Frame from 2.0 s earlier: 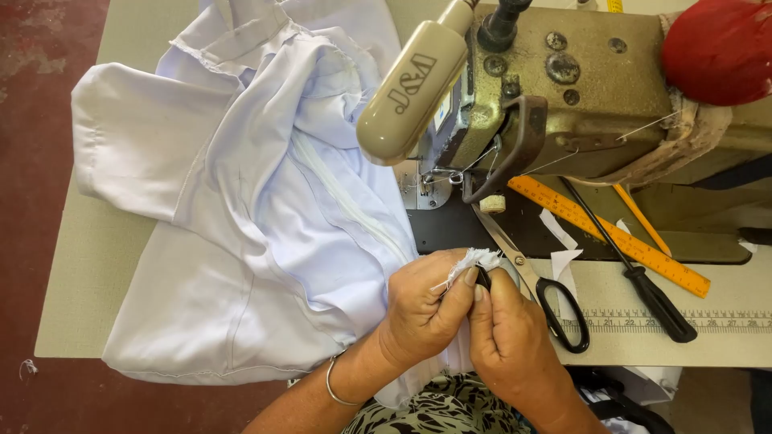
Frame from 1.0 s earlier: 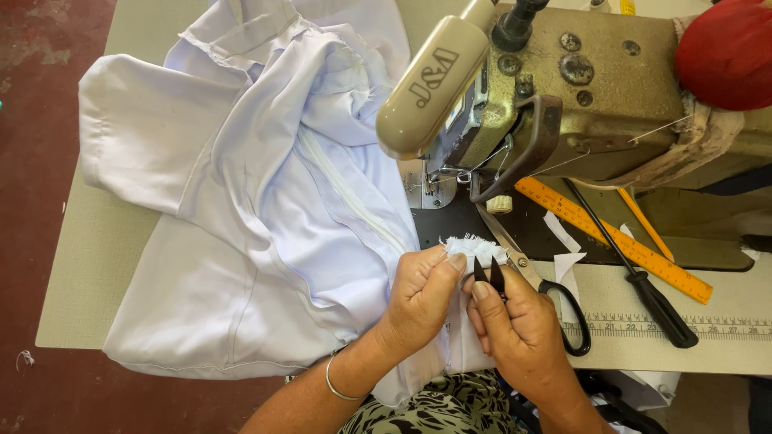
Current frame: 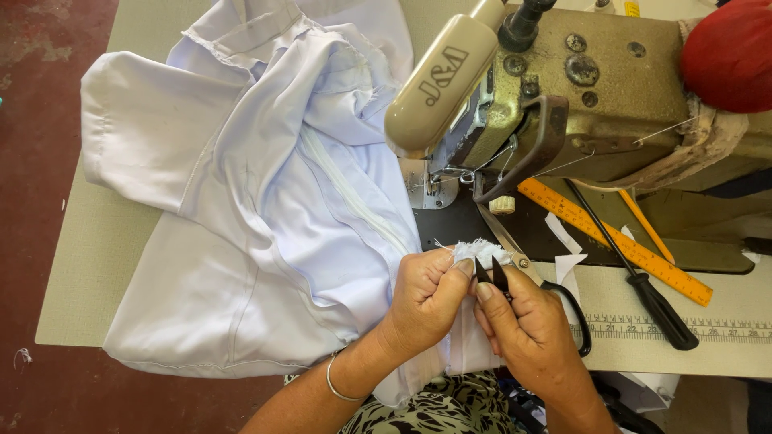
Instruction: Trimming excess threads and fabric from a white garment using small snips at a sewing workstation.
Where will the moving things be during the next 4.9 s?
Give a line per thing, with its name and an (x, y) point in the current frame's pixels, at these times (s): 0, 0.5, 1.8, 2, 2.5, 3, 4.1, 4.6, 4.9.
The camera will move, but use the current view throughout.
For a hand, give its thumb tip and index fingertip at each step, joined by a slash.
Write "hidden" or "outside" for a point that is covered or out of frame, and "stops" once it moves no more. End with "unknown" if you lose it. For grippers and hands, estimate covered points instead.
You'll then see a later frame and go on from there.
small black thread snips: (493, 285) (492, 285) (474, 263) (517, 304) (536, 282) (598, 277) (521, 280) (532, 275) (568, 290)
left hand: (467, 261)/(459, 297) (467, 262)/(449, 296) (458, 244)/(436, 282) (461, 240)/(433, 278) (504, 277)/(471, 303) (491, 264)/(485, 285) (494, 274)/(466, 295) (495, 276)/(461, 297) (500, 278)/(481, 302)
right hand: (482, 285)/(483, 313) (483, 286)/(478, 307) (473, 276)/(481, 279) (496, 298)/(495, 278) (515, 264)/(516, 275) (574, 262)/(554, 261) (519, 292)/(529, 269) (528, 290)/(538, 266) (520, 300)/(524, 258)

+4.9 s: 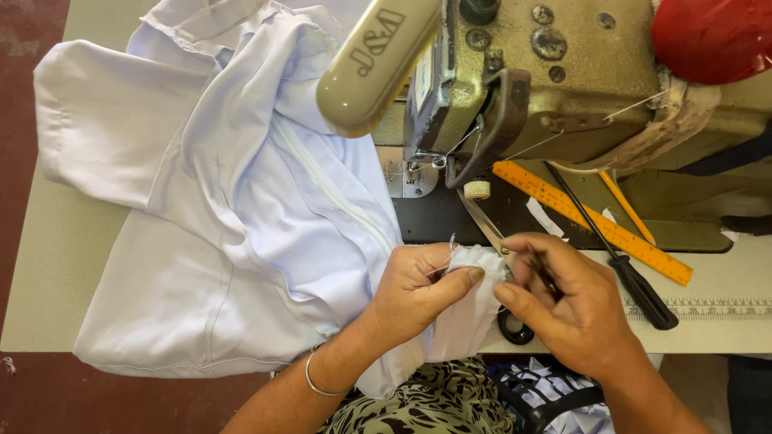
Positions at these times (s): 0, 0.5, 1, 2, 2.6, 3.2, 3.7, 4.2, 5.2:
small black thread snips: (546, 278) (578, 301) (556, 297) (539, 308) (476, 288) (477, 285) (479, 283) (484, 284) (483, 276)
white garment: (250, 193) (287, 220) (254, 214) (251, 210) (241, 205) (239, 199) stops
left hand: (478, 269)/(459, 294) (487, 289)/(483, 293) (480, 325)/(484, 314) (442, 232)/(433, 249) (449, 226)/(440, 255) (447, 226)/(438, 260) (448, 229)/(437, 262) (456, 252)/(456, 260) (452, 248)/(460, 271)
right hand: (499, 290)/(502, 247) (542, 281)/(543, 265) (504, 288)/(489, 288) (522, 319)/(498, 278) (465, 286)/(443, 281) (465, 284)/(445, 284) (469, 281)/(449, 282) (473, 280)/(455, 281) (473, 277)/(459, 288)

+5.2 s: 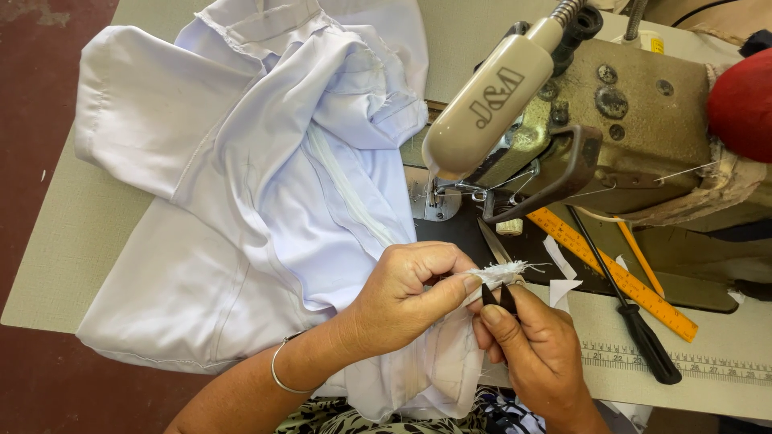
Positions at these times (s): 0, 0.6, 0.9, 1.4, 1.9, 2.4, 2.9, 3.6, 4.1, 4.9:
small black thread snips: (499, 307) (487, 294) (487, 291) (497, 301) (495, 300) (494, 299) (484, 288) (490, 299) (488, 299) (559, 309)
left hand: (479, 278)/(484, 302) (474, 277)/(479, 292) (474, 278)/(478, 290) (465, 263)/(460, 305) (463, 262)/(450, 308) (464, 267)/(439, 299) (459, 269)/(440, 297) (472, 261)/(453, 290) (468, 259)/(452, 295) (494, 308)/(483, 311)
right hand: (489, 307)/(473, 316) (483, 306)/(486, 295) (483, 303)/(491, 309) (486, 307)/(470, 314) (485, 306)/(475, 315) (486, 306)/(493, 319) (479, 302)/(491, 307) (481, 308)/(477, 308) (481, 309)/(482, 315) (514, 311)/(517, 296)

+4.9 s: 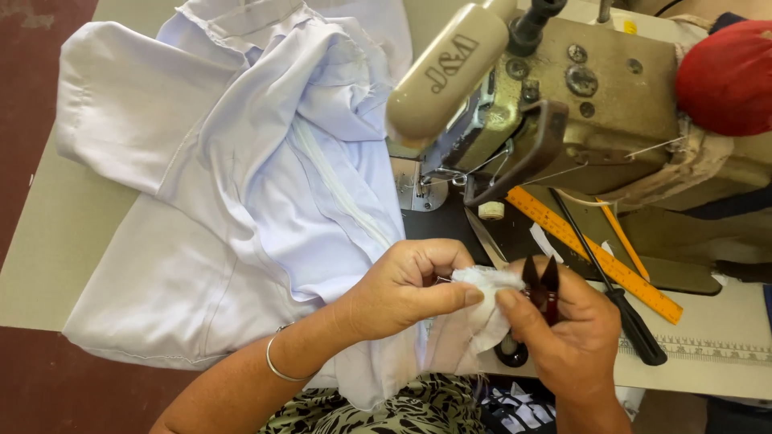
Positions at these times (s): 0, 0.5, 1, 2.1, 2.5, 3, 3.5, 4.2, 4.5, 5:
small black thread snips: (543, 292) (646, 354) (549, 362) (600, 291) (582, 331) (592, 314) (563, 352) (589, 309) (546, 343) (525, 329)
white garment: (262, 192) (260, 198) (260, 205) (268, 207) (272, 207) stops
left hand: (479, 292)/(468, 296) (501, 311)/(485, 318) (500, 338)/(458, 345) (500, 326)/(494, 329) (514, 333)/(509, 334) (519, 328)/(520, 332) (514, 324)/(505, 340) (505, 318)/(491, 334) (499, 292)/(487, 311) (495, 290)/(492, 315)
right hand: (499, 295)/(502, 281) (590, 310)/(596, 307) (526, 348)/(519, 324) (590, 272)/(585, 283) (533, 323)/(524, 300) (555, 309)/(537, 289) (538, 327)/(537, 315) (562, 297)/(551, 300) (532, 352)/(503, 334) (510, 330)/(505, 365)

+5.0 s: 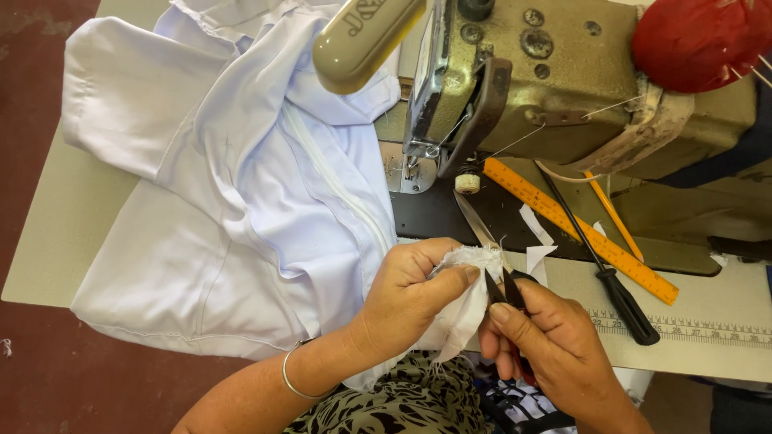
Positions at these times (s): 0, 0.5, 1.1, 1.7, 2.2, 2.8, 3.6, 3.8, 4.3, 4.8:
small black thread snips: (508, 307) (507, 307) (507, 308) (504, 308) (503, 304) (495, 300) (500, 302) (496, 300) (551, 308) (616, 354)
white garment: (255, 182) (257, 182) (257, 182) (258, 183) (257, 182) (255, 182) (255, 185) (255, 186) (267, 191) (354, 221)
left hand: (473, 266)/(470, 290) (476, 268)/(476, 288) (477, 271)/(481, 284) (478, 273)/(475, 296) (477, 267)/(477, 294) (474, 272)/(441, 304) (471, 278)/(446, 312) (474, 278)/(450, 312) (484, 283)/(491, 273) (538, 361)/(539, 319)
right hand: (493, 308)/(489, 343) (494, 309)/(484, 326) (494, 310)/(482, 324) (493, 310)/(478, 320) (490, 309)/(478, 321) (486, 310)/(492, 321) (489, 310)/(488, 313) (489, 311)/(489, 305) (533, 312)/(523, 295) (567, 328)/(570, 328)

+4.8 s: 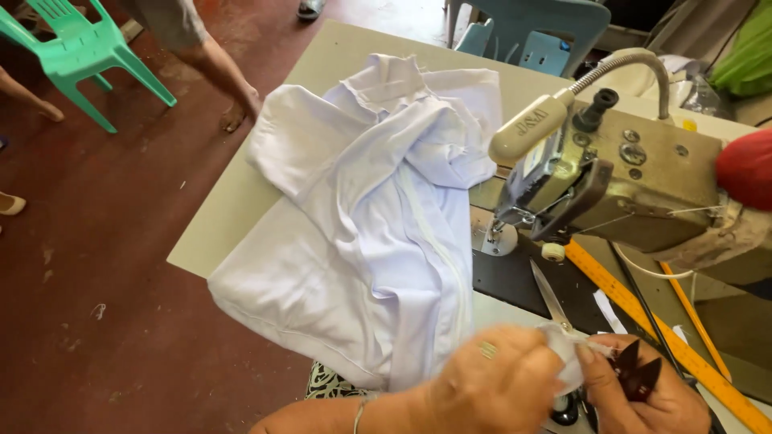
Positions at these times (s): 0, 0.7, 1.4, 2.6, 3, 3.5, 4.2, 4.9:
small black thread snips: (635, 377) (552, 306) (577, 289) (503, 317) (503, 317) (505, 319) (525, 307) (533, 280)
white garment: (368, 231) (282, 187) (273, 190) (277, 188) (278, 187) (275, 190) stops
left hand: (559, 386)/(558, 341) (477, 276)/(465, 302) (478, 274)/(454, 291) (482, 274)/(484, 293) (491, 282)/(481, 308) (483, 286)/(482, 308) (475, 280)/(487, 290) (474, 272)/(478, 293)
right hand: (583, 348)/(587, 348) (504, 300)/(506, 293) (565, 289)/(556, 275) (494, 313)/(484, 316) (495, 314)/(483, 319) (498, 314)/(485, 313) (493, 281)/(489, 271) (501, 273)/(495, 256)

